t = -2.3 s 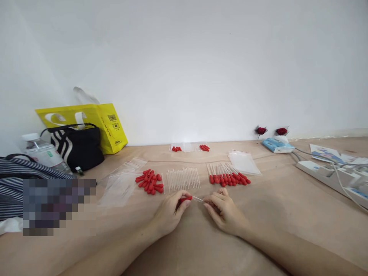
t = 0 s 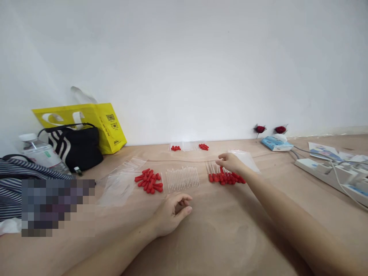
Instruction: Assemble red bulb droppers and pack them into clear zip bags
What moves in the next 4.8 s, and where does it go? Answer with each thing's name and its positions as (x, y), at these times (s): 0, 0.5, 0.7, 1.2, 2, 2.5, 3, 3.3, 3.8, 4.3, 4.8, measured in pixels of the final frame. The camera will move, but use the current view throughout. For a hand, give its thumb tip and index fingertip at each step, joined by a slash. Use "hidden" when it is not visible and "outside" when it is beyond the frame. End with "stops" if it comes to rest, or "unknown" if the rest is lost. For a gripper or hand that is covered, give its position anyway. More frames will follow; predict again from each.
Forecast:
red rubber bulb: hidden hidden hidden hidden (185, 202) (185, 199) (184, 199) (184, 203) (186, 210) (185, 203) (210, 173)
clear glass dropper tube: hidden hidden hidden (198, 178) (202, 185) (200, 199) (196, 200) (196, 204) (197, 209) (200, 199) (209, 163)
left hand: (190, 208)/(192, 201) (190, 210)/(192, 209) (190, 209)/(192, 208) (157, 184)/(166, 184) (178, 209)/(185, 206) (187, 201)/(189, 202) (189, 200)/(192, 201) (188, 204)/(191, 206) (192, 211)/(195, 213) (190, 204)/(192, 207) (187, 204)/(190, 201)
right hand: (217, 163)/(216, 162) (216, 171)/(217, 172) (215, 172)/(218, 169) (197, 175)/(201, 176) (208, 187)/(206, 189) (207, 202)/(201, 203) (203, 207)/(199, 208) (206, 208)/(198, 209) (205, 211)/(198, 213) (202, 204)/(200, 199) (207, 160)/(206, 163)

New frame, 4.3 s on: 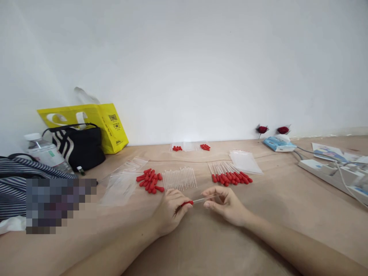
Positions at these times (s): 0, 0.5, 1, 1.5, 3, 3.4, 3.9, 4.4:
red rubber bulb: (186, 203) (212, 174) (213, 182) hidden (212, 181) stops
clear glass dropper tube: (202, 199) (211, 164) (209, 172) hidden (209, 171) stops
red rubber bulb: hidden hidden hidden (150, 182) (185, 198) (185, 202) (188, 210) (189, 209)
clear glass dropper tube: hidden hidden hidden (194, 178) (198, 198) (197, 203) (200, 209) (200, 208)
left hand: (191, 205)/(193, 208) (189, 204)/(192, 201) (187, 203)/(190, 205) (159, 181)/(155, 183) (189, 199)/(192, 200) (190, 202)/(192, 207) (194, 212)/(194, 216) (195, 211)/(194, 216)
right hand: (204, 205)/(201, 199) (209, 160)/(208, 163) (206, 169)/(206, 169) (192, 175)/(196, 176) (204, 205)/(198, 204) (204, 210)/(197, 209) (205, 209)/(201, 212) (203, 208)/(200, 214)

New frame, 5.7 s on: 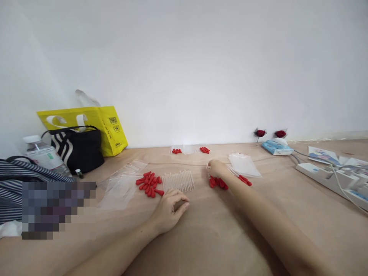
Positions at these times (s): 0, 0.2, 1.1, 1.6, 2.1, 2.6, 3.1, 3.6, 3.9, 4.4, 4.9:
red rubber bulb: hidden hidden (150, 181) (172, 182) (188, 204) (189, 199) (186, 203) (188, 210) (189, 212) (186, 203) (216, 176)
clear glass dropper tube: hidden hidden (193, 179) (208, 194) (205, 202) (201, 200) (199, 205) (201, 209) (201, 211) (200, 199) (214, 166)
left hand: (187, 203)/(190, 204) (187, 204)/(190, 205) (156, 179)/(153, 183) (169, 185)/(167, 186) (189, 207)/(192, 202) (189, 200)/(194, 200) (191, 202)/(194, 206) (194, 209)/(194, 215) (195, 212)/(195, 217) (192, 203)/(191, 211) (184, 198)/(187, 198)
right hand: (207, 169)/(208, 166) (207, 171)/(209, 169) (193, 177)/(194, 180) (213, 198)/(211, 200) (211, 205)/(207, 206) (206, 205)/(203, 204) (204, 210)/(201, 211) (207, 209)/(202, 212) (205, 210)/(202, 215) (203, 205)/(200, 201) (212, 164)/(212, 160)

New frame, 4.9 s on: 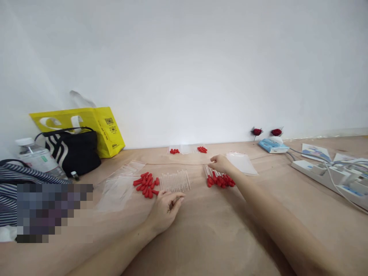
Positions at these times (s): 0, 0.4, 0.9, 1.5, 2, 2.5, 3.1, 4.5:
red rubber bulb: hidden hidden (152, 189) (166, 187) (189, 207) (188, 200) (187, 199) (186, 208)
clear glass dropper tube: hidden hidden (188, 179) (196, 169) (205, 196) (203, 200) (200, 202) (198, 206)
left hand: (182, 198)/(185, 198) (179, 198)/(178, 202) (160, 191)/(160, 194) (166, 188)/(166, 187) (190, 218)/(195, 204) (188, 203)/(193, 201) (189, 201)/(194, 203) (192, 208)/(193, 212)
right hand: (210, 163)/(210, 160) (204, 169)/(205, 169) (189, 178)/(190, 177) (196, 174)/(197, 178) (214, 199)/(209, 202) (208, 204)/(206, 206) (206, 207)/(210, 213) (202, 207)/(199, 207)

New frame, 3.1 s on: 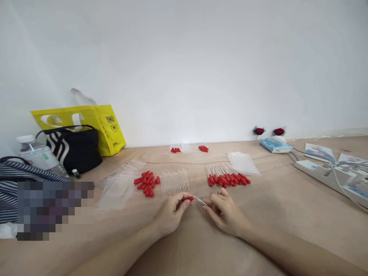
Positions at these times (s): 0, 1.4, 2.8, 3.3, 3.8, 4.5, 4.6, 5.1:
red rubber bulb: (188, 199) (187, 207) hidden hidden (206, 183) stops
clear glass dropper tube: (201, 201) (199, 205) hidden hidden (204, 171) stops
red rubber bulb: hidden hidden (153, 180) (183, 193) (188, 205) (185, 200) (185, 202) (187, 208)
clear glass dropper tube: hidden hidden (187, 180) (194, 172) (202, 199) (197, 203) (197, 204) (199, 207)
left hand: (190, 200)/(194, 202) (193, 207)/(194, 211) (159, 180)/(155, 183) (176, 194)/(179, 195) (190, 206)/(194, 206) (189, 201)/(192, 205) (189, 202)/(192, 207) (193, 208)/(193, 215)
right hand: (207, 206)/(211, 212) (203, 206)/(200, 206) (186, 180)/(189, 180) (200, 179)/(198, 179) (212, 201)/(208, 204) (206, 208)/(203, 212) stops

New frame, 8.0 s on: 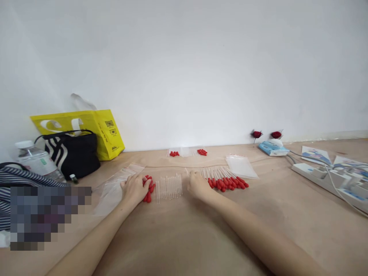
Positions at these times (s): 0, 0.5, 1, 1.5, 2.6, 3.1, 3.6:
red rubber bulb: (144, 182) (183, 201) (185, 208) (184, 205) (186, 216) (185, 219) (186, 210)
clear glass dropper tube: hidden (204, 200) (203, 203) (201, 202) (198, 215) (196, 217) (197, 204)
left hand: (149, 180)/(146, 184) (178, 198)/(179, 201) (184, 208)/(182, 208) (185, 206)/(188, 209) (190, 217)/(192, 221) (192, 219)/(192, 224) (190, 209)/(190, 222)

